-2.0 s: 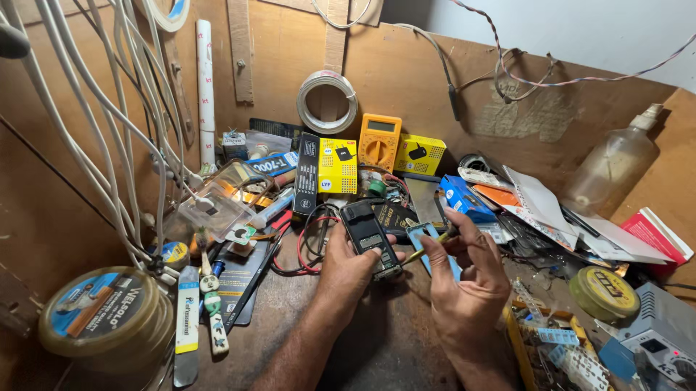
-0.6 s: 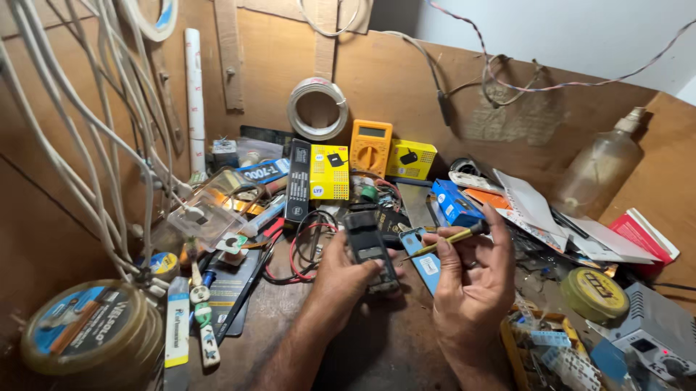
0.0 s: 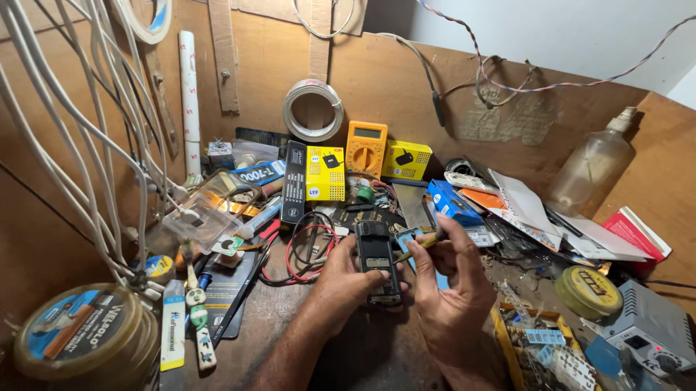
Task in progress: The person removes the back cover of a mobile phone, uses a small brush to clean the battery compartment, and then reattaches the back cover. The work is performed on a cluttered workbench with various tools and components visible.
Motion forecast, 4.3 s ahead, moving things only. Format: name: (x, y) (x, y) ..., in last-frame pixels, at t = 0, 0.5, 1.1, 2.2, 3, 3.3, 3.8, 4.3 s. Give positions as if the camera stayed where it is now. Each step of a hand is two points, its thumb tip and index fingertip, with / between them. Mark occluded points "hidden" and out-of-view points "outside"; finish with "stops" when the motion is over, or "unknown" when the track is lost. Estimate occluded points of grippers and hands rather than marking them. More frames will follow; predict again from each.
thin yellow screwdriver: (422, 244) (421, 243) (420, 243) (419, 239) (390, 240) stops
left hand: (386, 275)/(386, 245) (386, 275)/(386, 244) (387, 273)/(387, 245) (387, 278)/(383, 238) (383, 275)/(377, 234) stops
right hand: (412, 248)/(440, 216) (415, 252)/(441, 210) (407, 247)/(430, 211) (410, 245)/(452, 204) (378, 252)/(404, 218) (372, 252)/(394, 213) (377, 244)/(398, 206) (392, 245)/(405, 208)

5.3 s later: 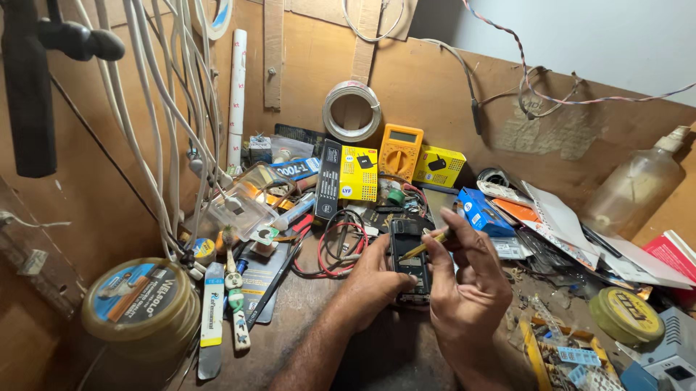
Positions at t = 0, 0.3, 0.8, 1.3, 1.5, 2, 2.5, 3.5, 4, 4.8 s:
black and blue keypad phone: (409, 260) (408, 260) (409, 260) (403, 253) (401, 254) (407, 261) (407, 275) (407, 280) stops
thin yellow screwdriver: (426, 243) (428, 245) (450, 238) (488, 246) (480, 248) (488, 250) (471, 213) (436, 216) stops
left hand: (414, 281)/(412, 240) (413, 281)/(412, 241) (415, 281)/(414, 242) (428, 258)/(420, 245) (432, 260)/(418, 249) (405, 236)/(404, 221) (417, 259)/(422, 232) (415, 260)/(415, 238) (415, 262)/(419, 242) (415, 268)/(418, 254)
right hand: (428, 244)/(449, 210) (421, 247)/(449, 211) (447, 237)/(485, 202) (492, 242)/(529, 218) (477, 244)/(512, 218) (492, 245)/(531, 226) (457, 212)/(506, 178) (422, 217)/(458, 185) (415, 221)/(450, 181) (424, 214)/(453, 184)

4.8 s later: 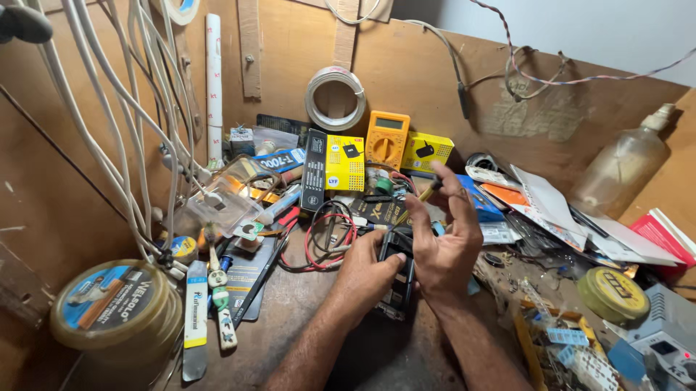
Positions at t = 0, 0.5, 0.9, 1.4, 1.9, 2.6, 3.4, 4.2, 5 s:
black and blue keypad phone: (397, 274) (400, 271) (396, 261) (395, 267) (395, 269) (395, 268) (393, 269) (395, 267) (387, 248)
thin yellow screwdriver: (420, 200) (437, 193) (471, 209) (473, 214) (461, 213) (451, 214) (446, 215) (475, 213) (458, 238)
left hand: (403, 256)/(406, 242) (405, 249)/(395, 234) (402, 239)/(406, 224) (402, 244)/(405, 228) (402, 248)/(403, 232) (400, 247)/(403, 232) (400, 246)/(403, 232) (402, 245)/(406, 231) (379, 218)/(389, 212)
right hand: (409, 201)/(437, 169) (425, 191)/(456, 154) (470, 207)/(498, 176) (469, 209)/(497, 182) (452, 210)/(479, 181) (434, 212)/(461, 180) (441, 203)/(462, 179) (478, 208)/(512, 174) (429, 261)/(451, 227)

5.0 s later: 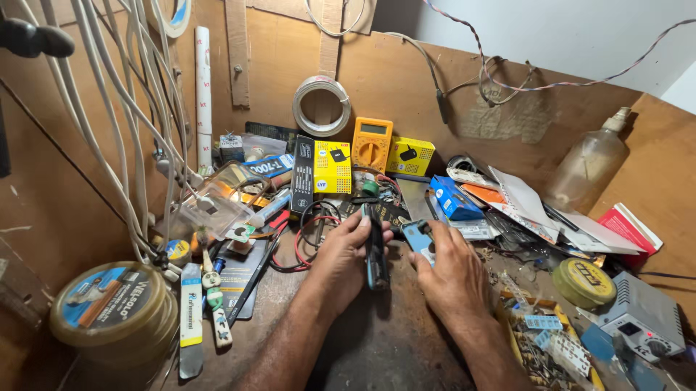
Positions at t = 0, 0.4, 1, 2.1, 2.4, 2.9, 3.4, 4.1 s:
black and blue keypad phone: (374, 247) (381, 246) (378, 248) (384, 247) (384, 246) (388, 247) (386, 246) (370, 223)
thin yellow screwdriver: (439, 233) (434, 243) (430, 254) stops
flat metal pry tool with white, blue and yellow label: (191, 319) (191, 319) (191, 319) (191, 319) (191, 319) (191, 319) (194, 322) (440, 246)
left hand: (366, 218)/(375, 213) (378, 225)/(369, 208) (377, 225)/(374, 203) (380, 225)/(373, 203) (384, 225)/(375, 204) (384, 224)/(376, 205) (385, 223)/(375, 206) (368, 210)/(373, 212)
right hand: (414, 257)/(433, 225) (426, 253)/(445, 234) (400, 291)/(395, 272) (390, 292)/(395, 258) (387, 267)/(393, 245) (194, 292)/(234, 290) (194, 303)/(215, 303) (436, 230)/(437, 209)

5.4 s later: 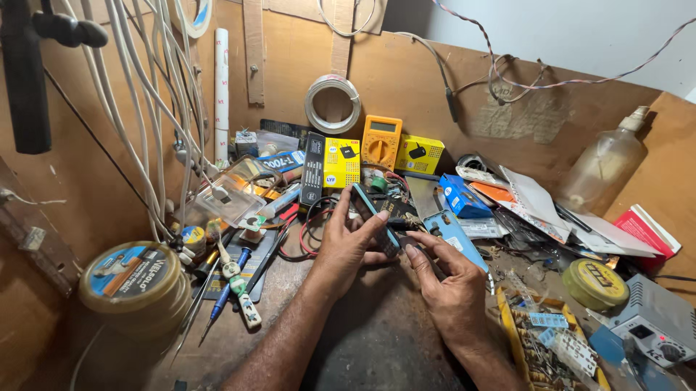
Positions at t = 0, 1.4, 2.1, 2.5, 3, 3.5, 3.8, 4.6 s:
flat metal pry tool with white, blue and yellow label: (411, 245) (405, 244) (412, 243) (409, 243) (409, 245) (426, 243) (414, 234) (410, 228)
left hand: (383, 217)/(353, 187) (383, 215)/(353, 188) (377, 210)/(348, 189) (381, 211)/(352, 189) (383, 214)/(350, 187) (379, 212)/(348, 188) (378, 212)/(351, 186) (391, 207)/(368, 174)
right hand: (410, 251)/(410, 234) (405, 252)/(408, 234) (407, 251)/(408, 234) (410, 253)/(410, 235) (411, 255)/(413, 238) (424, 250)/(428, 239) (413, 239)/(415, 228) (406, 231)/(408, 219)

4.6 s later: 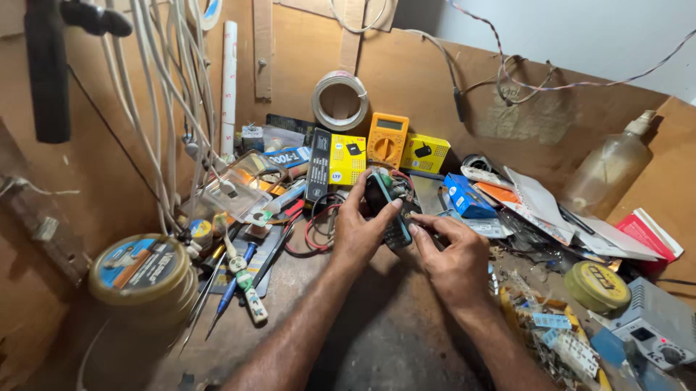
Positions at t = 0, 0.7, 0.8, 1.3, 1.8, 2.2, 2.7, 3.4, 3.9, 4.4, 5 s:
flat metal pry tool with white, blue and yellow label: (419, 225) (420, 222) (419, 223) (422, 227) (419, 227) (414, 228) (417, 220) (414, 218) (413, 220) (406, 217) (403, 219)
left hand: (399, 203)/(376, 170) (401, 202)/(387, 170) (402, 203)/(389, 170) (400, 205)/(383, 169) (399, 203)/(382, 169) (391, 196)/(379, 169) (389, 195)/(380, 179) (390, 198)/(383, 178) (391, 198)/(382, 177) (391, 199)/(383, 179) (381, 190)/(376, 181)
right hand: (414, 228)/(417, 216) (415, 228)/(416, 217) (415, 228)/(416, 219) (415, 233)/(414, 227) (414, 232)/(412, 229) (411, 234)/(413, 220) (410, 223)/(412, 214) (407, 222)/(408, 216) (406, 223)/(405, 219) (405, 222)/(409, 212) (402, 227)/(403, 214)

